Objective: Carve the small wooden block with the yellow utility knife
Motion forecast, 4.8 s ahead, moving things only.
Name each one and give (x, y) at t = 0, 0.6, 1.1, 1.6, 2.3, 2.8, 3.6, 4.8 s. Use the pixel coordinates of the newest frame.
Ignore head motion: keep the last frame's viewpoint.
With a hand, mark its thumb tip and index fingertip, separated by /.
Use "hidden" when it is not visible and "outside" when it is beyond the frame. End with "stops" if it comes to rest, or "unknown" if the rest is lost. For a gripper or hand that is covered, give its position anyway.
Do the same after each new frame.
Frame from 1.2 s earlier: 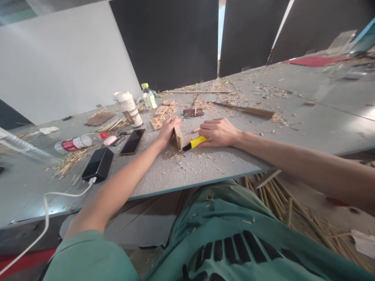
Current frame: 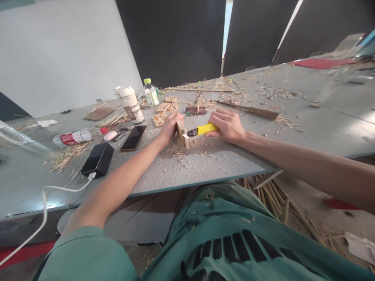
yellow utility knife: (203, 130) (202, 137) (202, 140) (202, 135) (201, 133) (200, 133) (199, 133) (197, 138)
right hand: (204, 134)/(210, 128) (202, 127)/(213, 137) (201, 131)/(209, 139) (201, 143)/(205, 134) (201, 135)/(206, 136) (202, 135)/(207, 136) (199, 137)/(206, 138) (197, 138)/(206, 138)

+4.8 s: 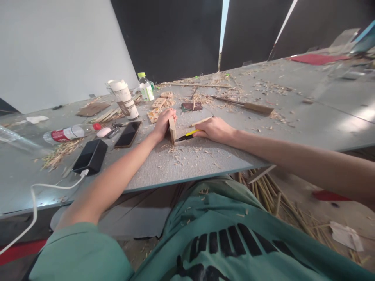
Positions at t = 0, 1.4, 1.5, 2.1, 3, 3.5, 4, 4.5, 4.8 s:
right hand: (192, 134)/(201, 134) (192, 134)/(200, 135) (195, 131)/(200, 132) (193, 132)/(199, 133) (192, 136)/(200, 136) (196, 131)/(200, 131) (195, 130)/(200, 133) (200, 122)/(204, 130) (197, 120)/(207, 131)

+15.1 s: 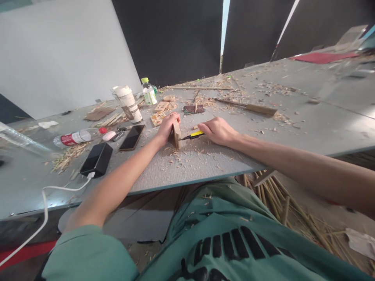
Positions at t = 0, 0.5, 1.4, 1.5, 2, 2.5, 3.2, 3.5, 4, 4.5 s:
right hand: (198, 125)/(207, 135) (197, 125)/(206, 136) (194, 132)/(204, 138) (194, 133)/(203, 139) (193, 136)/(204, 139) (196, 128)/(205, 135) (198, 130)/(204, 136) (195, 132)/(202, 139) (192, 138)/(205, 141) (195, 133)/(202, 138)

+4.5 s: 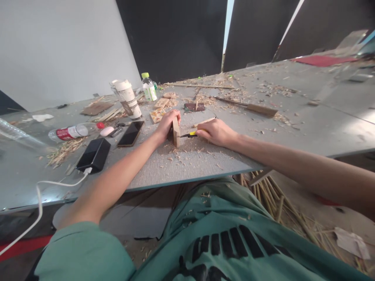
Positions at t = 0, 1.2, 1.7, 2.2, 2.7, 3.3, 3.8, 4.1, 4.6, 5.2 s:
right hand: (195, 131)/(202, 136) (192, 142)/(199, 137) (192, 139)/(204, 138) (194, 136)/(202, 135) (192, 142)/(204, 140) (192, 139)/(204, 139) (194, 135)/(203, 134) (193, 141)/(203, 139) (193, 138)/(203, 135) (192, 142)/(204, 139)

